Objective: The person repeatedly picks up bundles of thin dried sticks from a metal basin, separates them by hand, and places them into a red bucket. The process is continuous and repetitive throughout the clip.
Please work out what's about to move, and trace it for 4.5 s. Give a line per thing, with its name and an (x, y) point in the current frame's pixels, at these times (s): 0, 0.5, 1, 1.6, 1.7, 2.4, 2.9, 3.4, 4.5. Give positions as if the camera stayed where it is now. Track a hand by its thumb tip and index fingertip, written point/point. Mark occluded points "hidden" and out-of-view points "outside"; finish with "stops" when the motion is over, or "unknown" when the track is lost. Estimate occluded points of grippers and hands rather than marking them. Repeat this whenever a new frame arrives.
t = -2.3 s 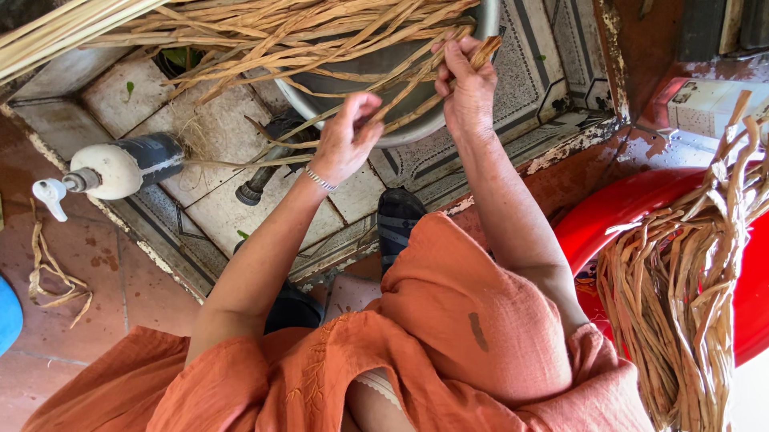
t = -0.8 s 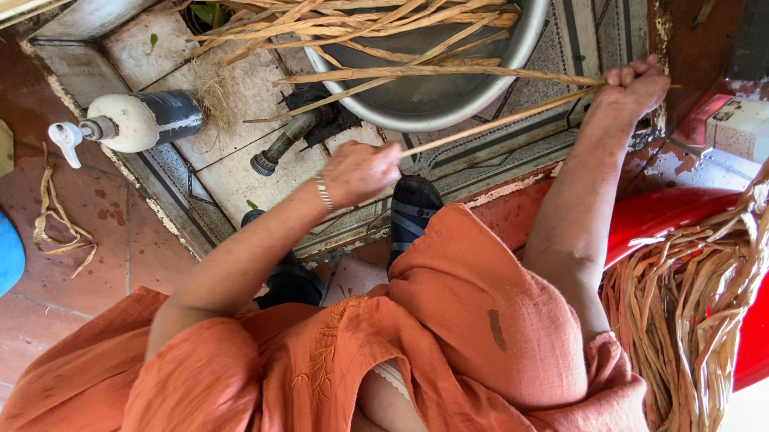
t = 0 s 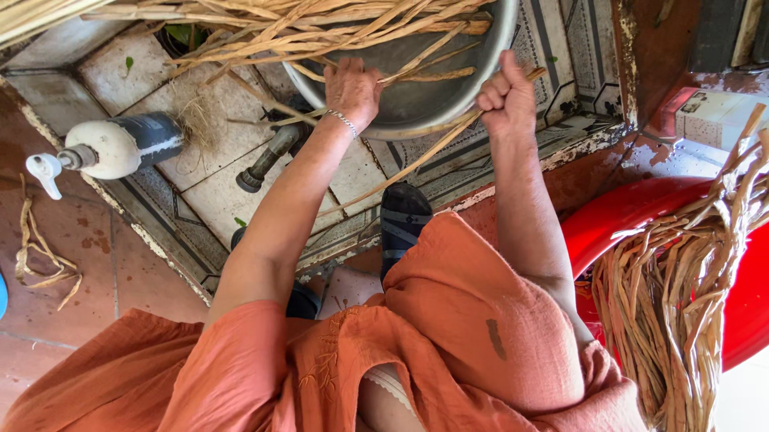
bundle of dried plant stalks: (415, 142) (388, 113) (369, 84) (460, 93) (457, 96) (446, 82) (404, 141) (396, 118) (384, 126)
left hand: (381, 83)/(381, 76) (377, 91)/(386, 92) (474, 58)/(468, 68) (431, 144)/(420, 146) (408, 146)/(396, 150) (346, 83)/(357, 59) (375, 51)/(372, 52) (387, 91)/(388, 95) (471, 100)/(460, 80)
right hand: (513, 46)/(495, 48) (488, 30)/(478, 26) (500, 25)/(474, 26) (637, 34)/(631, 28) (636, 40)/(631, 33) (610, 36)/(587, 30) (499, 54)/(490, 54) (478, 40)/(467, 42) (501, 55)/(484, 57)

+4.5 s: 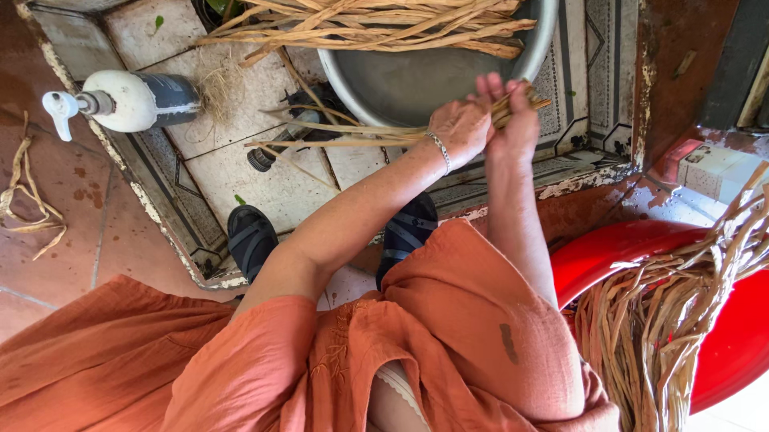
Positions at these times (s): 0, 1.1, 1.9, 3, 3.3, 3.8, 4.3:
bundle of dried plant stalks: (402, 134) (493, 103) (527, 83) (398, 96) (394, 104) (379, 90) (480, 67)
left hand: (490, 124)/(482, 103) (337, 159)/(329, 154) (492, 116)/(511, 28) (375, 108)/(376, 107) (386, 100)/(387, 89) (366, 87)/(369, 80) (445, 133)/(461, 16)
right hand: (526, 87)/(509, 86) (667, 59)/(661, 45) (691, 41)/(660, 54) (455, 99)/(432, 83) (422, 108)/(418, 92) (444, 103)/(439, 90) (584, 37)/(571, 33)

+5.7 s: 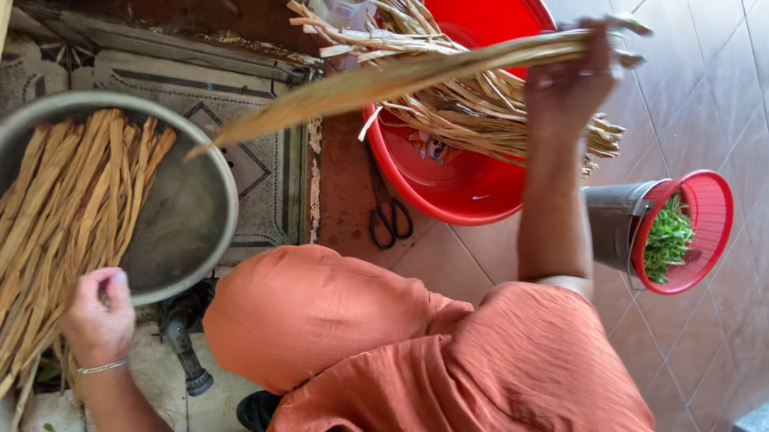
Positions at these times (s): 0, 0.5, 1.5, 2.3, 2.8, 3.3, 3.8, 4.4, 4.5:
bundle of dried plant stalks: (421, 74) (481, 62) (382, 51) stops
bundle of dried plant stalks: hidden hidden hidden hidden (187, 259) (182, 266) (204, 260) (205, 203) (213, 200)
left hand: (119, 281)/(115, 280) (162, 270)/(159, 271) (169, 243)/(139, 222) (154, 244)/(126, 230) (192, 278)/(180, 265) (163, 200)/(166, 195) (179, 193)/(191, 195) (200, 205)/(214, 208) (210, 216)/(218, 222)
right hand: (605, 21)/(586, 27) (603, 79)/(584, 91) (228, 155)/(239, 151) (160, 205)/(152, 189) (145, 167)/(148, 172) (156, 191)/(143, 196) (156, 168)/(155, 184) (147, 85)/(138, 104) (156, 66)/(143, 81)

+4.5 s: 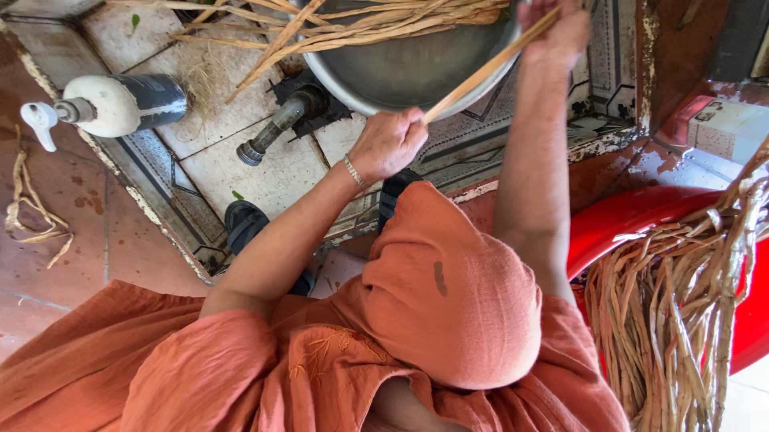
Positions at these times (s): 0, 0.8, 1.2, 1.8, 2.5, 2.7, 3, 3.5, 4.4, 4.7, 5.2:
bundle of dried plant stalks: (439, 110) (429, 43) (360, 76) (380, 104) (362, 108) (398, 98) (430, 85) (457, 70) (383, 87) (387, 79) (386, 88)
left hand: (426, 121)/(419, 129) (301, 98)/(298, 55) (346, 33)/outside (336, 136)/(346, 120) (425, 94)/(420, 104) (411, 119)/(405, 125) (388, 145)/(381, 142) (291, 126)/(291, 137) (383, 63)/(387, 48) (385, 108)/(387, 94) (379, 132)/(386, 99)
right hand: outside outside (420, 45)/(410, 48) (483, 18)/(473, 11) (481, 41)/(462, 45) (517, 29)/(501, 27) (585, 11)/(569, 1) (662, 8)/outside (469, 20)/(461, 26) (494, 20)/(488, 13) (472, 17)/(466, 11)

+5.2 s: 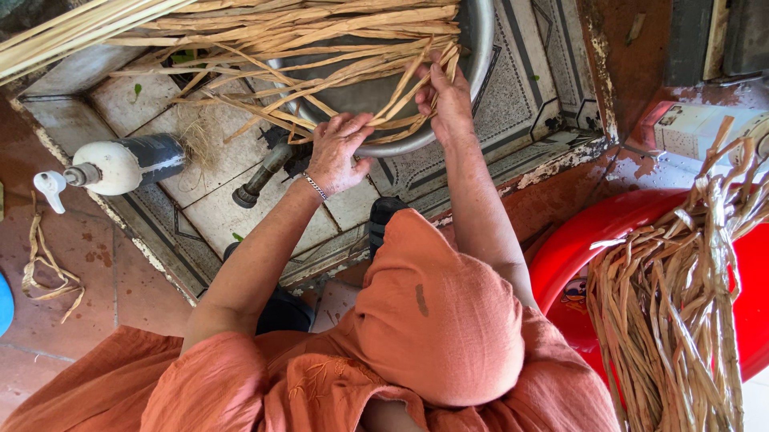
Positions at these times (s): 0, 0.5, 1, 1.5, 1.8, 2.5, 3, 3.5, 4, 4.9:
bundle of dried plant stalks: (367, 124) (338, 125) (341, 131) (376, 124) (403, 106) (447, 91) (446, 95) (327, 117) (354, 113) (333, 110)
left hand: (365, 164)/(368, 133) (401, 88)/(400, 83) (409, 94)/(414, 92) (464, 110)/(453, 114) (458, 129)/(448, 127) (381, 176)/(374, 175) (317, 171)/(307, 174) (343, 106)/(350, 89) (351, 107)/(353, 104) (422, 96)/(417, 95)
right hand: (437, 54)/(432, 49) (417, 75)/(409, 59) (427, 73)/(407, 71) (498, 65)/(485, 66) (543, 43)/(530, 40) (613, 21)/(600, 8) (628, 30)/(610, 21) (425, 53)/(420, 51) (417, 60)/(425, 70) (439, 74)/(426, 71)

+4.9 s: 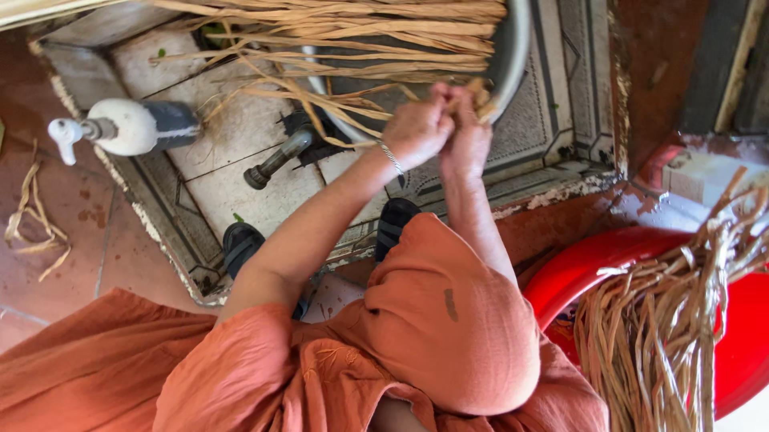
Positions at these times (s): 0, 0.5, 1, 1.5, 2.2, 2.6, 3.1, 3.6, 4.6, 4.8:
bundle of dried plant stalks: (361, 110) (427, 114) (463, 112) (349, 106) (407, 122) (385, 115) (385, 114) (388, 110) (404, 116) (417, 114)
left hand: (450, 112)/(444, 110) (427, 164)/(419, 160) (348, 162)/(342, 160) (384, 102)/(401, 78) (393, 138)/(396, 133) (455, 111)/(452, 107) (462, 122)/(451, 122) (451, 112)/(450, 104) (487, 122)/(474, 131) (487, 141)/(477, 138)
right hand: (469, 93)/(457, 88) (576, 93)/(561, 87) (632, 90)/(622, 78) (455, 84)/(460, 72) (496, 94)/(490, 93) (474, 102)/(483, 84) (489, 80)/(478, 86) (477, 90)/(484, 68) (533, 83)/(518, 75) (552, 82)/(537, 75)

